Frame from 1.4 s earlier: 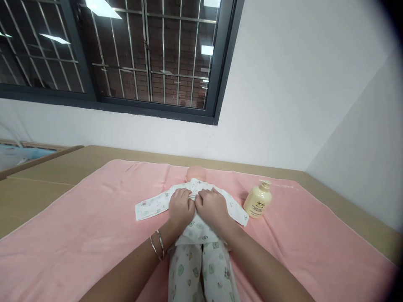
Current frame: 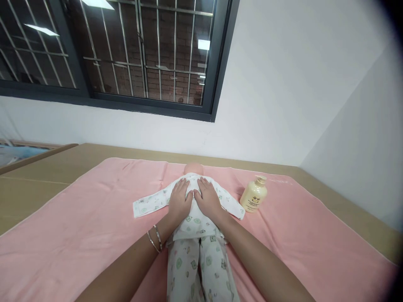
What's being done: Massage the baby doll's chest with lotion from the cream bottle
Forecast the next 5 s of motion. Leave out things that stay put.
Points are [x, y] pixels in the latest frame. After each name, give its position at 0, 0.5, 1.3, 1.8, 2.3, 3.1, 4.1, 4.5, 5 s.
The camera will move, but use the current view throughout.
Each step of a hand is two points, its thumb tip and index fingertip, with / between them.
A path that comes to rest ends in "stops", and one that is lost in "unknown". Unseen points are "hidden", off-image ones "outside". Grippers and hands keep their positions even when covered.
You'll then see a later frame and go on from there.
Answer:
right hand: [196, 190]/[197, 180] [197, 191]/[200, 181] [196, 190]/[197, 181] [196, 194]/[195, 188] [195, 192]/[194, 182] [197, 190]/[196, 181] unknown

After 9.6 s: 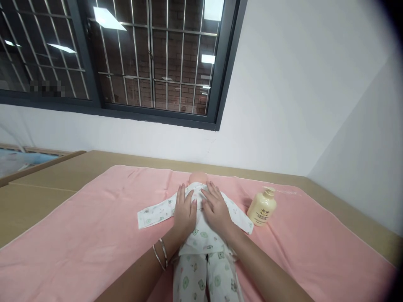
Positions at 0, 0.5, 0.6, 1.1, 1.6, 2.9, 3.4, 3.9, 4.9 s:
left hand: [194, 200]/[194, 190] [194, 200]/[194, 191] [195, 200]/[195, 191] [236, 185]/[249, 188] [245, 178]/[253, 184] [202, 188]/[213, 187] [170, 181]/[188, 176] unknown
right hand: [205, 200]/[199, 190] [200, 217]/[196, 199] [206, 227]/[199, 206] [275, 187]/[266, 176] [273, 192]/[262, 189] [235, 186]/[236, 179] [166, 261]/[146, 241] [192, 223]/[190, 190] [204, 195]/[201, 188]

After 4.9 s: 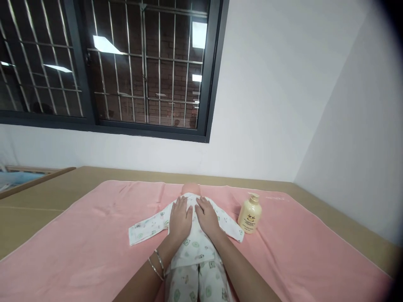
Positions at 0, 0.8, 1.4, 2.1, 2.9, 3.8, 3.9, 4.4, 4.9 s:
left hand: [191, 207]/[191, 199] [187, 212]/[191, 207] [187, 214]/[190, 205] [187, 214]/[191, 208] [188, 212]/[186, 202] [189, 213]/[190, 203] [190, 213]/[192, 203] [188, 213]/[188, 204] [187, 214]/[191, 207]
right hand: [196, 207]/[194, 199] [196, 212]/[195, 203] [195, 212]/[194, 202] [196, 215]/[195, 208] [197, 211]/[199, 201] [196, 212]/[196, 201] [196, 211]/[194, 200] [195, 212]/[196, 202] [195, 214]/[193, 206]

